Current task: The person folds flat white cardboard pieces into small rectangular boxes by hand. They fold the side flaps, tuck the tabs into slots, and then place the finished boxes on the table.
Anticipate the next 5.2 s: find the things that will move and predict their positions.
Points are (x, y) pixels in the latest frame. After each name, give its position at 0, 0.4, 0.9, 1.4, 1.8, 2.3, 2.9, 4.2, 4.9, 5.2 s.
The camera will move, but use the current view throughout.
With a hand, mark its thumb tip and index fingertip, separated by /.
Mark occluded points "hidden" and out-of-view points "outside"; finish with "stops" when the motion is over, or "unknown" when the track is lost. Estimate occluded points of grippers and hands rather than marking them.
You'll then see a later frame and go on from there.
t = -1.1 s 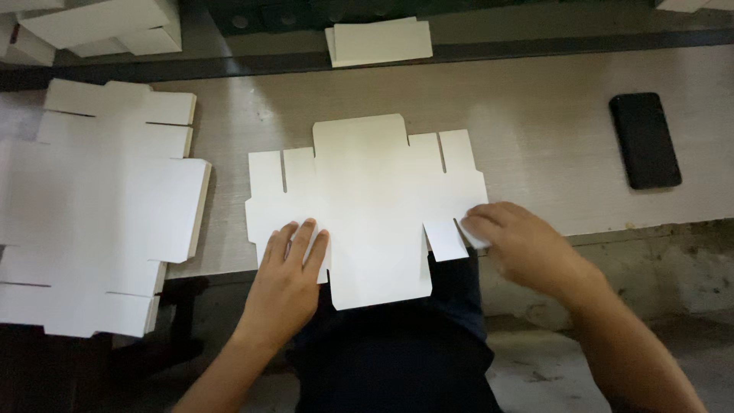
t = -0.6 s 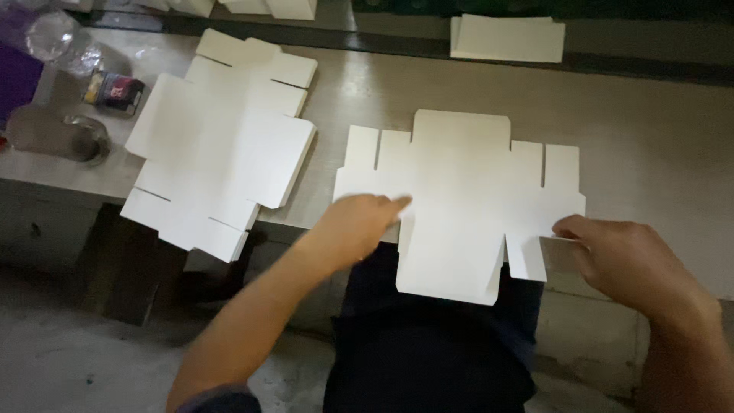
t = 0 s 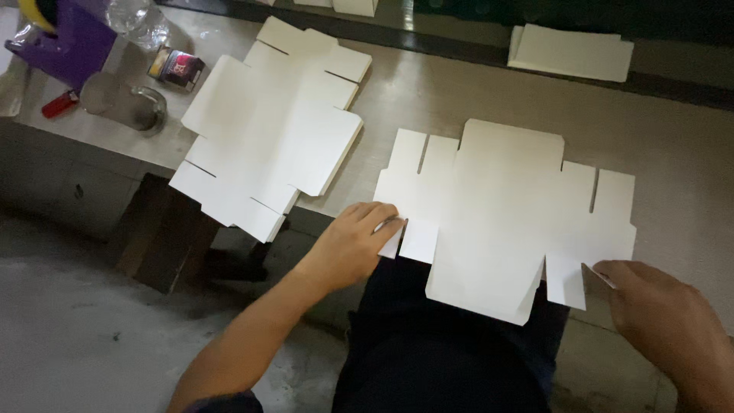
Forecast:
flat white cardboard box blank: (500, 218) (494, 214) (495, 213) (500, 213) (502, 206) (505, 185) (505, 176) (490, 169) (454, 168) (468, 188)
left hand: (373, 243)/(400, 222) (387, 208)/(407, 190) (426, 252)/(446, 220) (445, 254)/(461, 241) (460, 216)/(454, 181) (473, 236)/(479, 229) (474, 226)/(503, 203) (457, 188)/(466, 194) (442, 219)/(454, 197) (434, 223)/(446, 229)
right hand: (624, 298)/(601, 273) (633, 303)/(600, 265) (489, 338)/(512, 253) (538, 287)/(524, 255) (544, 227)/(561, 206) (542, 255)/(535, 235) (528, 239)/(522, 225) (507, 202)/(503, 197) (519, 210)/(503, 191) (582, 242)/(564, 209)

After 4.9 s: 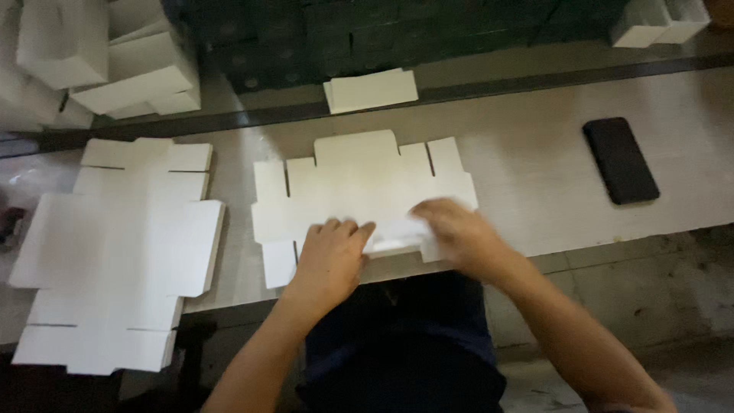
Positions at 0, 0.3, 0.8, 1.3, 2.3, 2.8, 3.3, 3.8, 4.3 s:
flat white cardboard box blank: (364, 203) (380, 221) (222, 298) (315, 199) (401, 177) (463, 212) (454, 200) (454, 193) (449, 188)
left hand: (363, 257)/(371, 231) (350, 270)/(362, 273) (235, 381)/(222, 346) (327, 260)/(332, 249) (401, 264)/(418, 255) (334, 211)/(366, 203) (399, 256)/(429, 237) (404, 258)/(419, 213) (419, 234)/(421, 201)
right hand: (432, 231)/(414, 216) (496, 245)/(472, 221) (298, 346)/(289, 339) (353, 243)/(346, 245) (502, 215)/(473, 196) (501, 299)/(474, 262) (486, 272)/(470, 238) (497, 252)/(490, 214) (491, 238)/(485, 212)

